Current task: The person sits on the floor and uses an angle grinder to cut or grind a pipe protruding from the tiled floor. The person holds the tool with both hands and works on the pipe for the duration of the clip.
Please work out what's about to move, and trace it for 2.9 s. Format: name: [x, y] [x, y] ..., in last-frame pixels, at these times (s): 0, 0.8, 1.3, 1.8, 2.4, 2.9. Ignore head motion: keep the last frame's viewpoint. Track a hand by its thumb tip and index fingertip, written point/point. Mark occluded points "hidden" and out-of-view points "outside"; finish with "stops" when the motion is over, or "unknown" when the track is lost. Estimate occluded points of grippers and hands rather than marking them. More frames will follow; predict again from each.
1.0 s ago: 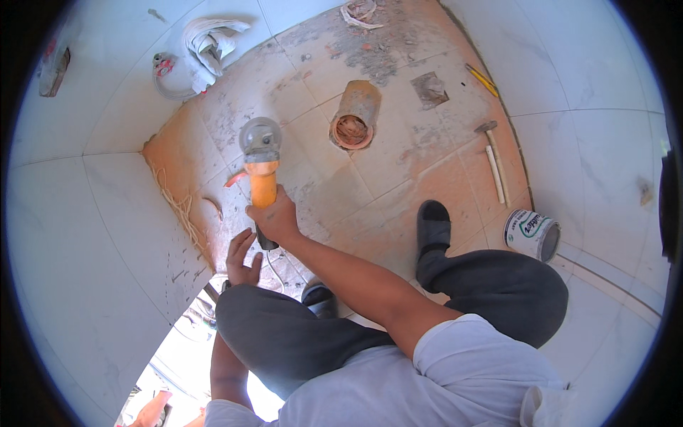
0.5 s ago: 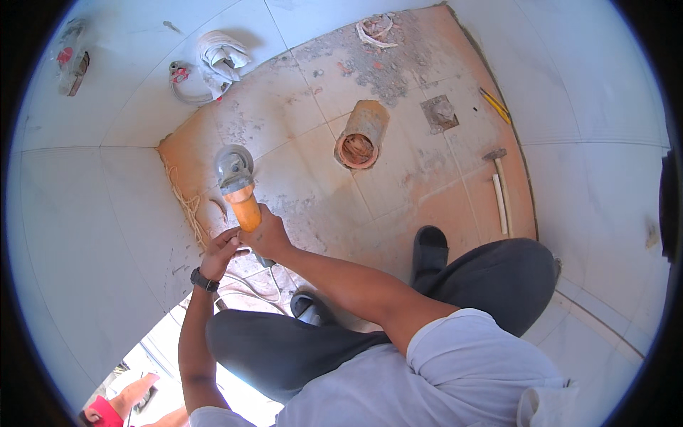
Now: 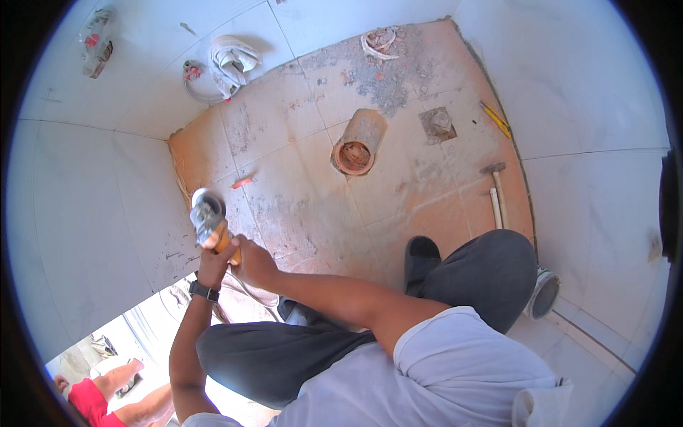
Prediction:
orange angle grinder: [217, 234] [221, 276] [237, 273] [243, 268] stops
left hand: [235, 242]/[230, 236] [231, 283]/[228, 267] [241, 280]/[239, 265] [249, 276]/[250, 262] stops
right hand: [231, 265]/[238, 243] [260, 308]/[262, 294] [264, 309]/[266, 296] [269, 307]/[270, 291] stops

